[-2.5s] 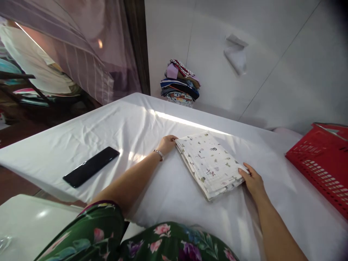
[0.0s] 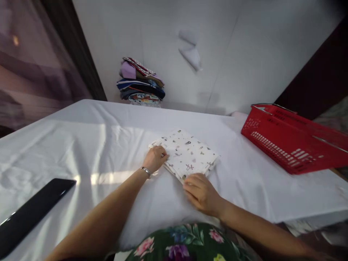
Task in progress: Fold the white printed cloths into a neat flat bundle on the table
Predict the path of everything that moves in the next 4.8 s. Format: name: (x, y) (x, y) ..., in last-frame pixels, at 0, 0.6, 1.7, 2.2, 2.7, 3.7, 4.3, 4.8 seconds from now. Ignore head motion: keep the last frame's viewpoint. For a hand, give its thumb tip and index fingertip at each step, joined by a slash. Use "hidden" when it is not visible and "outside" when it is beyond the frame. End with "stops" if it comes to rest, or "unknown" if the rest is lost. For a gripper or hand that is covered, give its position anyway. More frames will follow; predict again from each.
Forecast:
left hand: (168, 155)/(166, 158) (169, 155)/(166, 157) (168, 156)/(166, 158) (153, 146)/(155, 146) (150, 148)/(155, 144) (151, 149)/(156, 144) (158, 154)/(165, 150) (164, 160)/(169, 157)
right hand: (188, 194)/(182, 191) (216, 165)/(211, 162) (208, 164)/(204, 156) (200, 187)/(194, 179) (193, 193)/(188, 182) (191, 194)/(186, 184) (192, 193)/(186, 187) (179, 177)/(181, 172)

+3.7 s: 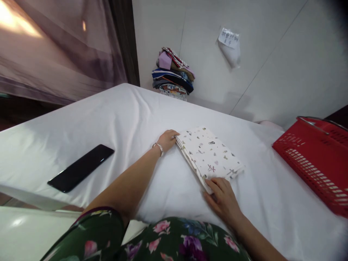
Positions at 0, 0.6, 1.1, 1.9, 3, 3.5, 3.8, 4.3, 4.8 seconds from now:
left hand: (174, 139)/(179, 135) (181, 145)/(188, 143) (186, 152)/(191, 151) (187, 151)/(189, 150) (187, 151)/(190, 150) (188, 148)/(190, 150) (185, 152)/(187, 152) stops
right hand: (208, 193)/(205, 182) (209, 192)/(204, 184) (199, 172)/(201, 169) (197, 169)/(199, 169) (196, 170)/(197, 168) (199, 168)/(197, 168) (197, 171)/(196, 170) (200, 169)/(197, 169) (199, 169)/(196, 169)

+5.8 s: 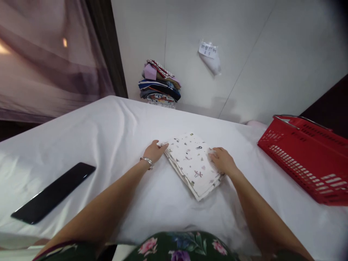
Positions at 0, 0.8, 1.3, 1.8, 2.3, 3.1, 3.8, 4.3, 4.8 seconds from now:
folded white printed cloth: (192, 164) (188, 140) (192, 139) (193, 141) (193, 141) (193, 139) (193, 139) stops
right hand: (210, 155)/(210, 151) (206, 142)/(205, 144) (214, 155)/(213, 154) (214, 157)/(210, 157) (212, 157)/(209, 155) (212, 156)/(208, 155) (214, 159)/(209, 160) (214, 158)/(210, 158) (215, 162)/(212, 162)

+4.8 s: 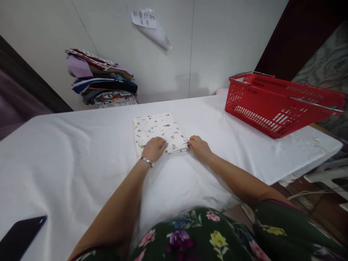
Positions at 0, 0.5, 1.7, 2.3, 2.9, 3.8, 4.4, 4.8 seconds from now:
left hand: (167, 144)/(167, 144) (170, 145)/(169, 144) (176, 150)/(177, 144) (175, 149)/(177, 145) (174, 148)/(176, 145) (163, 144)/(162, 140) (163, 145)/(162, 140) (172, 149)/(171, 146)
right hand: (190, 145)/(188, 145) (189, 146)/(189, 143) (192, 145)/(190, 144) (191, 149)/(188, 150) (190, 145)/(187, 145) (189, 143)/(188, 144) (192, 149)/(191, 152) (189, 147)/(186, 143)

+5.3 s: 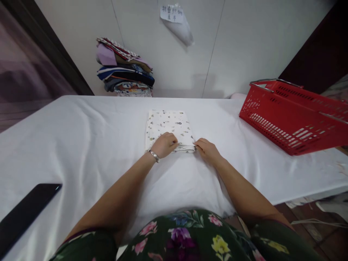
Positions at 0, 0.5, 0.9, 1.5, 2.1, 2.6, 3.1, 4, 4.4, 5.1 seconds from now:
left hand: (178, 144)/(177, 146) (176, 150)/(177, 146) (175, 147)/(176, 146) (173, 145)/(174, 144) (174, 149)/(174, 145) (165, 151)/(166, 145) (149, 152)/(151, 148) (146, 145)/(146, 146) (146, 148)/(147, 150) (146, 143)/(148, 148)
right hand: (197, 146)/(193, 144) (193, 151)/(191, 145) (193, 149)/(191, 148) (192, 150)/(190, 142) (192, 148)/(191, 141) (193, 148)/(191, 142) (191, 150)/(190, 142) (148, 154)/(146, 147) (156, 144)/(150, 139) (154, 150)/(148, 146)

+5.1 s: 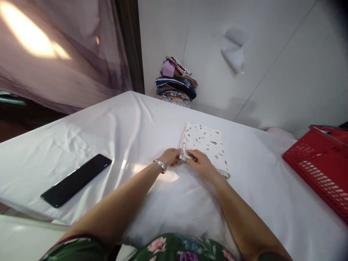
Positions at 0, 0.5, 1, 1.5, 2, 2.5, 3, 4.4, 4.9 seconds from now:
left hand: (183, 150)/(181, 155) (186, 151)/(181, 158) (186, 150)/(182, 155) (185, 152)/(182, 154) (184, 152)/(181, 153) (184, 154)/(182, 152) (183, 152)/(180, 152) (184, 160)/(183, 156) (188, 154)/(183, 157)
right hand: (189, 160)/(185, 154) (188, 160)/(189, 161) (190, 159)/(188, 158) (189, 158)/(190, 160) (192, 156)/(192, 156) (188, 159)/(186, 157) (195, 156)/(192, 152) (188, 162)/(185, 154) (193, 154)/(192, 149)

